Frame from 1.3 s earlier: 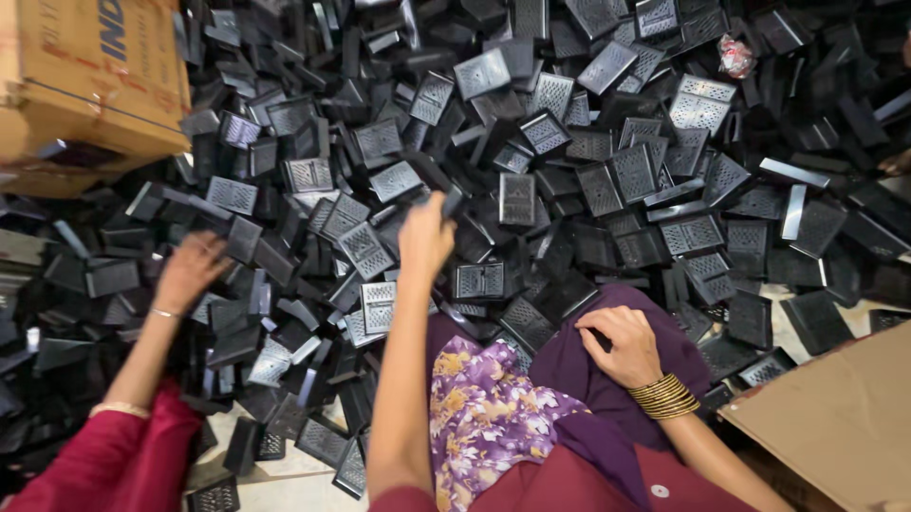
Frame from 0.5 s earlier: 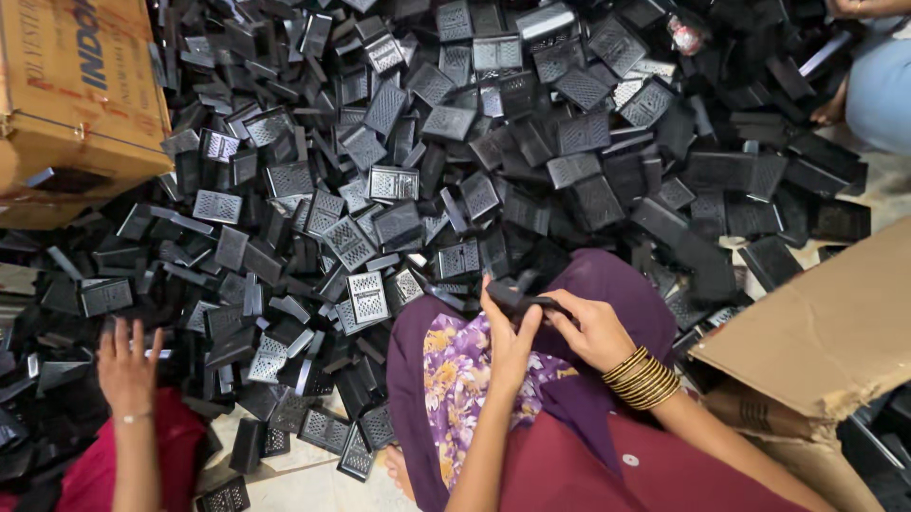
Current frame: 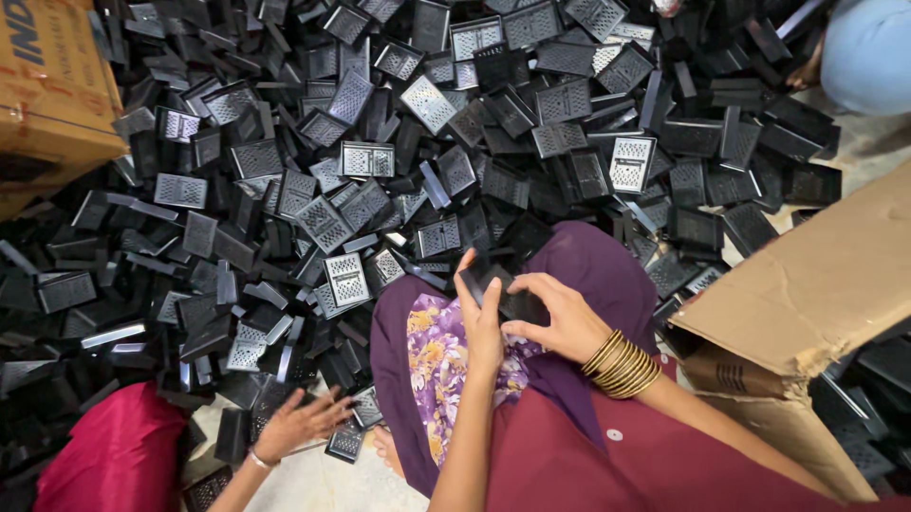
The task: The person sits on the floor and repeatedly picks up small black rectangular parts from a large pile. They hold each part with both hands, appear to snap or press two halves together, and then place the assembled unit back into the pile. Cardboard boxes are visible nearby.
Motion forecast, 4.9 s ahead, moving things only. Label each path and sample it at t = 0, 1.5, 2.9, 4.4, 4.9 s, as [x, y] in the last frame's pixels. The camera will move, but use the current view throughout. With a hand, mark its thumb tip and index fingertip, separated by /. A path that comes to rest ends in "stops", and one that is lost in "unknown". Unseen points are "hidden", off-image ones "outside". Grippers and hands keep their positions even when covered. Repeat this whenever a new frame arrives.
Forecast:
black perforated plastic case half: [481, 282] [493, 291] [501, 282] [494, 280] [506, 268]
black plastic case half: [524, 306] [509, 283] [512, 274] [507, 283] [513, 276]
left hand: [492, 279]/[472, 251] [480, 276]/[495, 249] [486, 269]/[500, 245] [472, 272]/[481, 244] unknown
right hand: [510, 330]/[515, 291] [508, 306]/[506, 250] [510, 294]/[510, 239] [503, 314]/[495, 246] [501, 271]/[494, 258]

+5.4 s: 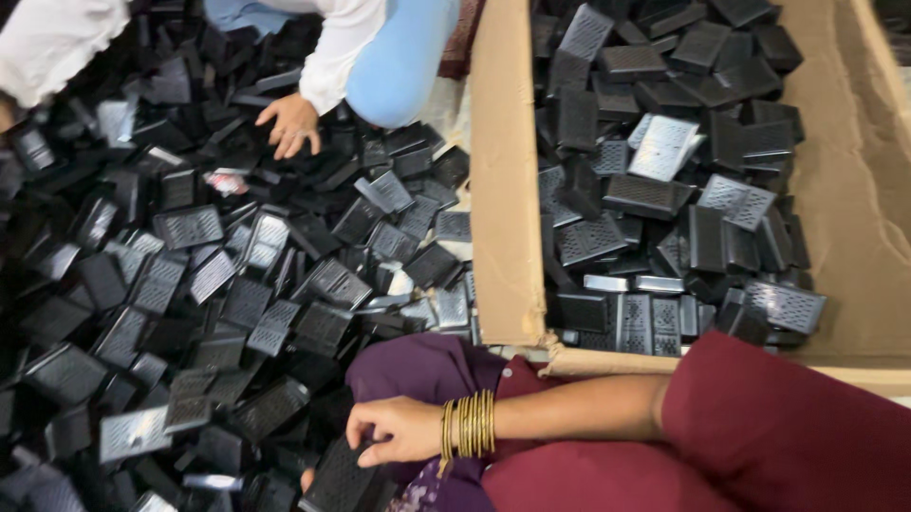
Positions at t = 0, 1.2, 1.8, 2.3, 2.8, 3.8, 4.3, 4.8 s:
black perforated plastic case half: [336, 481] [375, 484] [282, 499] [286, 507] stops
black plastic case half: [353, 478] [367, 501] [376, 396] [340, 484] [336, 494] [337, 460] [363, 418] [327, 498]
black perforated plastic case half: hidden hidden hidden [361, 476] [344, 492] [336, 484] [328, 496] [328, 496]
black perforated plastic case half: hidden hidden hidden hidden hidden hidden [211, 500] [312, 499]
left hand: outside/[287, 490] outside/[320, 498] [306, 446]/[282, 457] outside/[328, 475] outside/[286, 504] [311, 489]/[285, 491] [229, 495]/[226, 510] [340, 501]/[296, 490]
right hand: [364, 466]/[357, 442] outside/[335, 488] [396, 423]/[380, 380] [371, 500]/[326, 470] outside/[310, 477] [367, 485]/[330, 431] [389, 446]/[356, 399] outside/[309, 492]

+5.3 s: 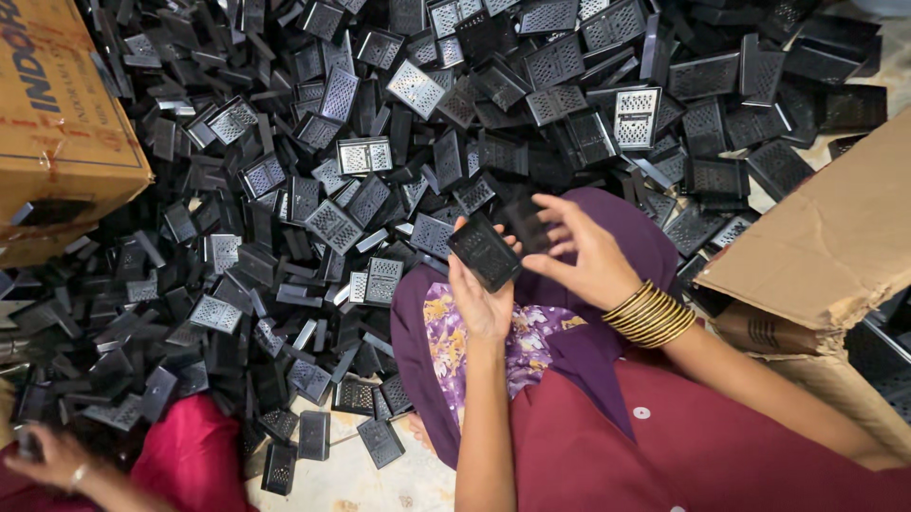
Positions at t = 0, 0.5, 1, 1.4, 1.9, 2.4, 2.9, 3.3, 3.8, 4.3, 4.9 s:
black plastic case half: [527, 225] [513, 249] [510, 251] [512, 254] [510, 280] [500, 290] hidden hidden hidden hidden hidden
black perforated plastic case half: [484, 253] [497, 249] [495, 250] [498, 253] [501, 283] [493, 293] hidden hidden hidden hidden hidden
black plastic case half: hidden hidden hidden hidden hidden hidden hidden hidden [519, 62] [583, 201] [595, 204]
left hand: [448, 255]/[462, 218] [478, 253]/[478, 219] [478, 254]/[480, 220] [480, 256]/[483, 222] [443, 270]/[470, 254] [426, 274]/[471, 284] [396, 257]/[428, 244] [409, 238]/[428, 237] [420, 231]/[434, 231] [454, 235]/[454, 232] [387, 276]/[363, 263]
right hand: [529, 264]/[540, 199] [511, 285]/[507, 222] [510, 282]/[506, 222] [512, 289]/[508, 227] [529, 295]/[517, 265] [530, 307]/[524, 286] [513, 275]/[492, 268] [443, 38]/outside [514, 60]/[511, 52] [586, 239]/[588, 195] [594, 236]/[610, 203]

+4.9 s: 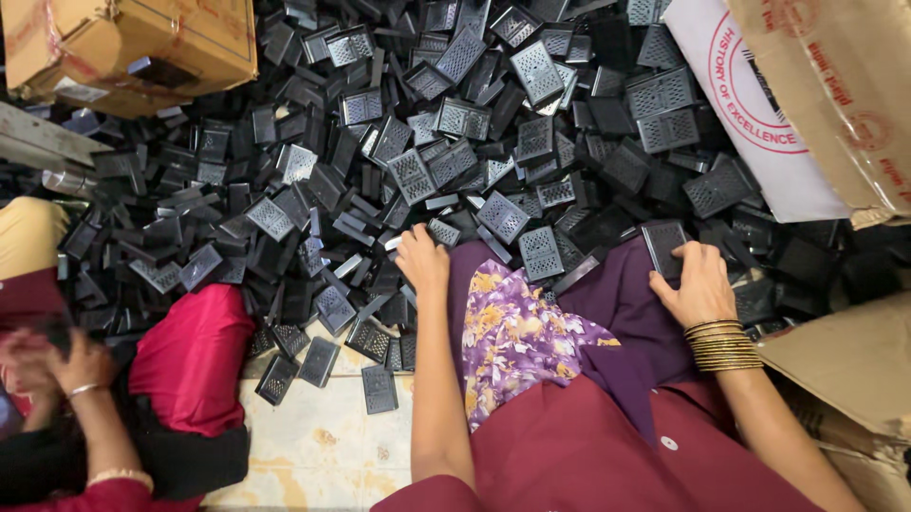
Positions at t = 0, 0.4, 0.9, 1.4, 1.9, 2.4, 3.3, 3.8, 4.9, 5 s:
black plastic case half: [665, 249] [660, 231] [604, 238] [579, 238] [572, 253] [572, 257] [568, 288] [533, 301] hidden hidden
black perforated plastic case half: [416, 236] [460, 237] [530, 244] [563, 252] [559, 258] [558, 259] [558, 287] [525, 302] hidden hidden
left hand: [438, 247]/[421, 227] [462, 245]/[447, 223] [492, 245]/[511, 214] [559, 248]/[558, 218] [551, 250]/[556, 222] [553, 253]/[556, 226] [548, 246]/[547, 254] [468, 265]/[501, 293] [508, 247]/[532, 256] [501, 233]/[525, 241]
right hand: [653, 279]/[680, 254] [646, 260]/[680, 224] [593, 268]/[616, 218] [577, 270]/[590, 211] [568, 286]/[577, 223] [567, 290]/[576, 227] [561, 316]/[571, 246] [555, 326]/[553, 299] [602, 264]/[611, 258] [606, 247]/[615, 247]

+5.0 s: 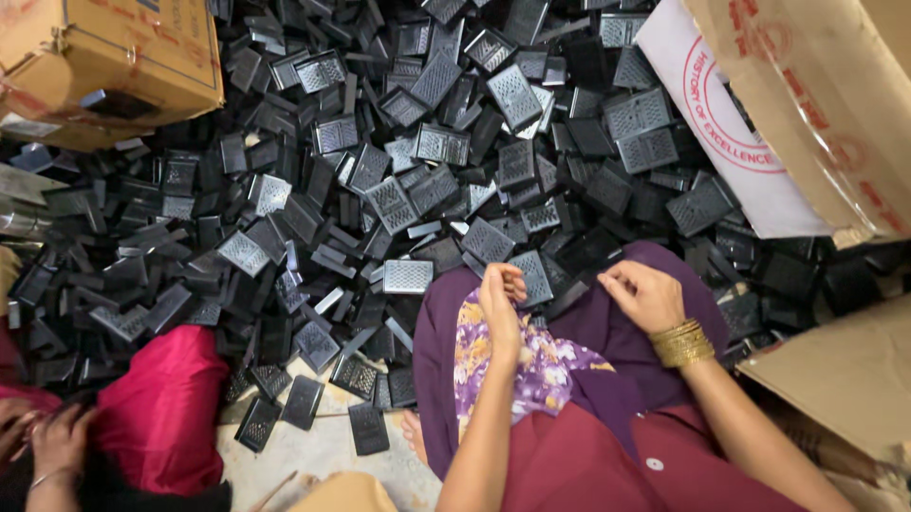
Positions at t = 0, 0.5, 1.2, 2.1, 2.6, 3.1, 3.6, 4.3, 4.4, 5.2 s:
black perforated plastic case half: hidden hidden [522, 172] [596, 245] [593, 252] [640, 277] [573, 302] [553, 317] [551, 315] [546, 315]
black plastic case half: hidden hidden hidden [417, 115] [461, 340] [487, 322] [558, 304] [540, 313] stops
left hand: [491, 268]/[516, 274] [461, 90]/[441, 53] [522, 196]/[512, 194] [431, 127]/[422, 113] [434, 292]/[453, 304] [499, 328]/[478, 294] [553, 298]/[552, 264] [521, 299]/[530, 269] [517, 297]/[525, 266] [508, 293]/[516, 267]
right hand: [600, 278]/[609, 277] [598, 254]/[605, 255] [602, 246]/[608, 231] [606, 252]/[614, 245] [609, 262]/[612, 245] [641, 308]/[667, 283] [583, 331]/[587, 282] [554, 355]/[561, 281] stops

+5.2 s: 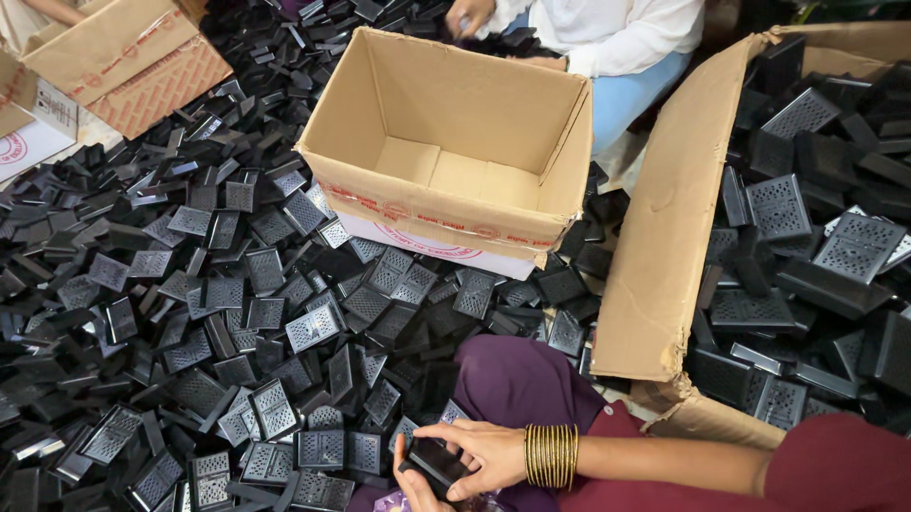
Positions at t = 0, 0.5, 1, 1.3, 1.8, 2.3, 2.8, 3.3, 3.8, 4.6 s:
black perforated plastic case half: [438, 464] [444, 453] [445, 444] [447, 445] [446, 441] [449, 447] [455, 440] [453, 452] [441, 458] [434, 446]
black plastic case half: [427, 469] [435, 462] [437, 454] [442, 454] [440, 450] [442, 457] [448, 449] [448, 461] [436, 466] [431, 453]
left hand: [400, 473]/[397, 440] [415, 462]/[415, 430] [418, 450]/[421, 419] [416, 453]/[420, 421] [417, 448]/[421, 416] [418, 452]/[421, 420] [433, 433]/[413, 420] [419, 446]/[427, 470] [417, 455]/[427, 457] [414, 447]/[427, 446]
right hand: [455, 500]/[417, 431] [463, 493]/[425, 425] [463, 477]/[427, 412] [469, 477]/[431, 417] [467, 470]/[429, 410] [470, 478]/[431, 417] [475, 473]/[429, 415] [471, 451]/[459, 430] [464, 466]/[444, 439] [458, 452]/[442, 438]

